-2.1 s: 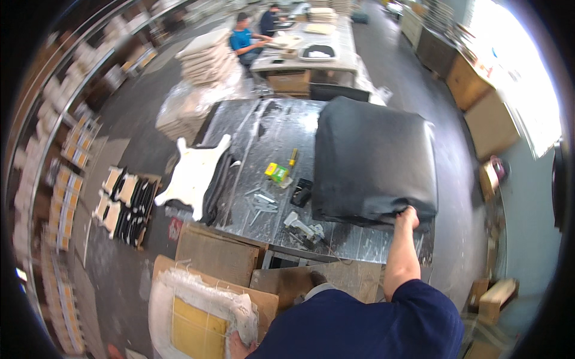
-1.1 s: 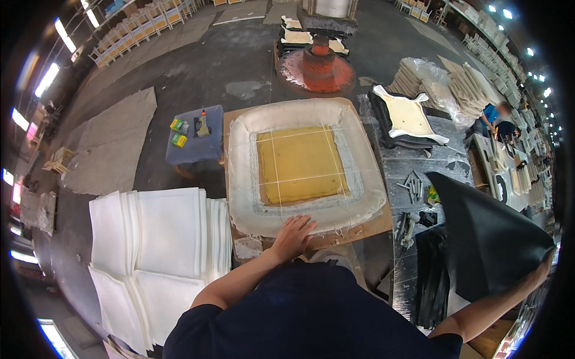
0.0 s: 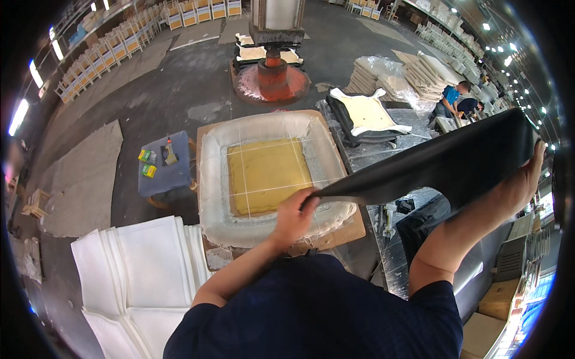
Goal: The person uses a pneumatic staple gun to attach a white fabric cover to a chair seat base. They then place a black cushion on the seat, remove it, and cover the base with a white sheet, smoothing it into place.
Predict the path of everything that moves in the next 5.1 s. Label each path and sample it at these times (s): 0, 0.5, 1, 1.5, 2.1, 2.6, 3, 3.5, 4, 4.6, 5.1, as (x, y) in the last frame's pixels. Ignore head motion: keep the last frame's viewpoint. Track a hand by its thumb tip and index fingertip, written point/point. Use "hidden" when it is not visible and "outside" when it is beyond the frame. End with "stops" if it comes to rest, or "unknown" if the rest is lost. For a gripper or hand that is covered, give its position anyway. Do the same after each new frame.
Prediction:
black leatherette sheet: (449, 163) (397, 155) (408, 167) (422, 166) (289, 206) (326, 184) (276, 171) (279, 173) (277, 170) (287, 151) (273, 166)
left hand: (318, 207)/(310, 182) (379, 214)/(382, 170) (383, 218)/(388, 177) (384, 201)/(391, 166) (231, 195)/(235, 191) (279, 208)/(284, 190) (218, 129)/(216, 123) (239, 211)/(237, 210) (218, 157)/(224, 158) (202, 149)/(207, 150) (204, 171)/(207, 177)
right hand: (527, 140)/(521, 123) (492, 150)/(489, 146) (512, 184)/(505, 169) (550, 228)/(541, 171) (347, 133)/(346, 137) (359, 118)/(355, 120) (309, 82)/(309, 79) (343, 172)/(350, 171) (335, 174)/(338, 181) (341, 178)/(345, 185) (342, 175)/(345, 181)

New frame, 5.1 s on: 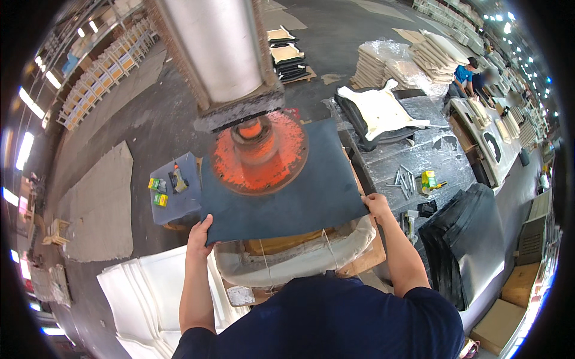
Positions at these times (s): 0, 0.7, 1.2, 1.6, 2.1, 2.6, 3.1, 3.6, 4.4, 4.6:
black leatherette sheet: (283, 196) (274, 193) (272, 195) (273, 193) (275, 192) (281, 200) (287, 212) stops
left hand: (211, 213)/(216, 216) (210, 231)/(217, 230) (217, 242)/(223, 242) (214, 239)/(219, 239) (210, 230)/(214, 232) (213, 242)/(216, 246) (216, 260)/(218, 265) (219, 268)/(219, 272) (218, 269)/(213, 269) (246, 273)/(235, 262)
right hand: (359, 193)/(363, 198) (363, 177)/(366, 183) (356, 164)/(361, 167) (357, 168)/(360, 171) (360, 179)/(363, 184) (367, 199)/(369, 203) (374, 222)/(373, 225) (376, 230)/(376, 232) (377, 231)/(377, 231) (381, 228)/(388, 223)

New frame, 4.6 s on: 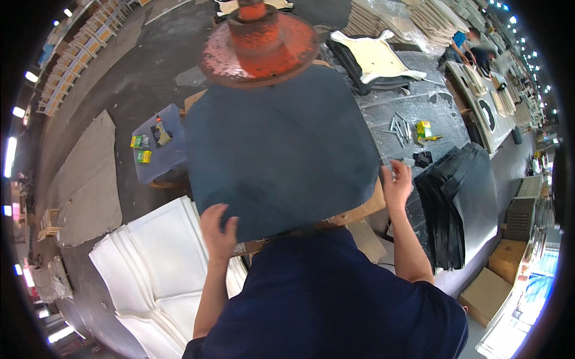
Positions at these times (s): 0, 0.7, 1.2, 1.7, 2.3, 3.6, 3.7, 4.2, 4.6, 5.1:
black leatherette sheet: (280, 148) (279, 150) (262, 159) (229, 158) stops
plywood seat base with white foam: (112, 274) (112, 274) (112, 274) (112, 274) (139, 335) (146, 335) (146, 335) (137, 347) (132, 327) (104, 299)
left hand: (237, 218)/(225, 207) (294, 227)/(300, 211) (302, 219)/(301, 204) (209, 296)/(212, 291) (154, 319)/(142, 321) (176, 325)/(162, 325) (179, 329)/(165, 330) outside (115, 350)/(114, 350) (74, 338)/(66, 332)
right hand: (384, 168)/(391, 162) (323, 217)/(323, 204) (315, 212)/(320, 205) (316, 202)/(324, 192) (325, 207)/(336, 197) (321, 202)/(331, 192) (317, 197)/(325, 185) (307, 210)/(314, 198) (313, 209)/(312, 201) (300, 220)/(299, 215)

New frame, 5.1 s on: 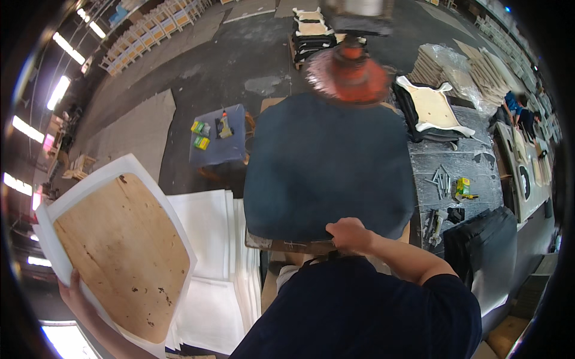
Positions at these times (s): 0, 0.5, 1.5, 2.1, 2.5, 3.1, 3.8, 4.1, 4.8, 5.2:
plywood seat base with white foam: (121, 251) (110, 188) (150, 230) (130, 209) (245, 220) (322, 180) (328, 167) (323, 166) stops
left hand: (74, 268)/(67, 260) (34, 233)/(27, 220) (102, 302)/(103, 289) (135, 333)/(118, 307) (129, 243)/(135, 219) (199, 144)/(214, 133) (245, 139)/(255, 129) (250, 142)/(258, 131) (261, 143)/(262, 132) (266, 146)/(263, 134)
right hand: (335, 240)/(335, 236) (350, 238)/(352, 232) (234, 230)/(216, 218) (243, 118)/(214, 136) (290, 151)/(268, 149) (381, 135)/(370, 130) (392, 144)/(390, 144) (388, 146)/(388, 141) (393, 148)/(395, 139) (394, 156)/(395, 144)

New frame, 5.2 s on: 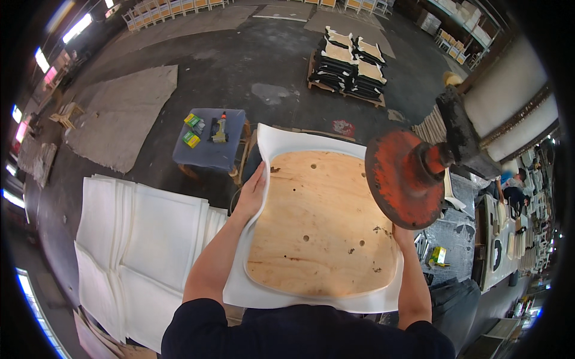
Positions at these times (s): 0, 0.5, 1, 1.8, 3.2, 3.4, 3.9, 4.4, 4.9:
plywood seat base with white foam: (321, 224) (328, 227) (335, 229) (332, 229) (325, 223) (325, 221) (319, 230) (319, 228) (319, 224)
left hand: (264, 175)/(265, 160) (260, 183)/(255, 166) (276, 271)/(276, 247) (322, 288)/(324, 283) (264, 303)/(266, 297) (284, 293)/(291, 287) (316, 297)/(316, 288) (313, 293)/(315, 282) (311, 292)/(313, 280)
right hand: (389, 219)/(393, 206) (388, 208)/(398, 205) (383, 255)/(395, 238) (372, 251)/(381, 233) (342, 271)/(347, 253) (324, 291)/(321, 272) (300, 275)/(299, 245) (302, 290)/(285, 273) (302, 283)/(284, 271)

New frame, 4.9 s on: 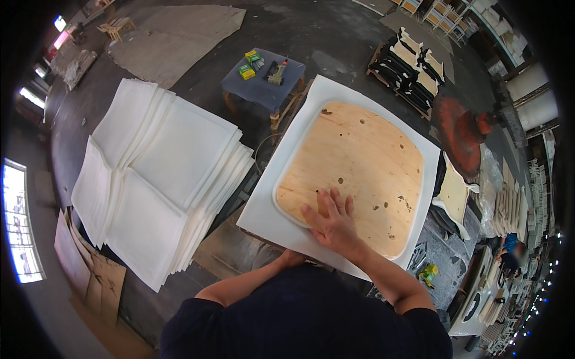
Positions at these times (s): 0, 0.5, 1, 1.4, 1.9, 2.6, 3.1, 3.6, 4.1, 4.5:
left hand: (315, 246)/(321, 234) (313, 245)/(319, 234) (314, 247)/(321, 238) (319, 249)/(323, 236) (299, 247)/(302, 250) (315, 143)/(308, 124) (312, 144)/(304, 126) (314, 143)/(305, 124) (314, 131)/(305, 120) (316, 139)/(313, 125)
right hand: (314, 229)/(304, 208) (313, 228)/(304, 206) (316, 226)/(305, 205) (313, 230)/(307, 206) (408, 191)/(423, 180) (400, 187)/(410, 180) (399, 184)/(409, 176) (398, 183)/(408, 176) (398, 184)/(408, 176) (402, 187)/(409, 178)

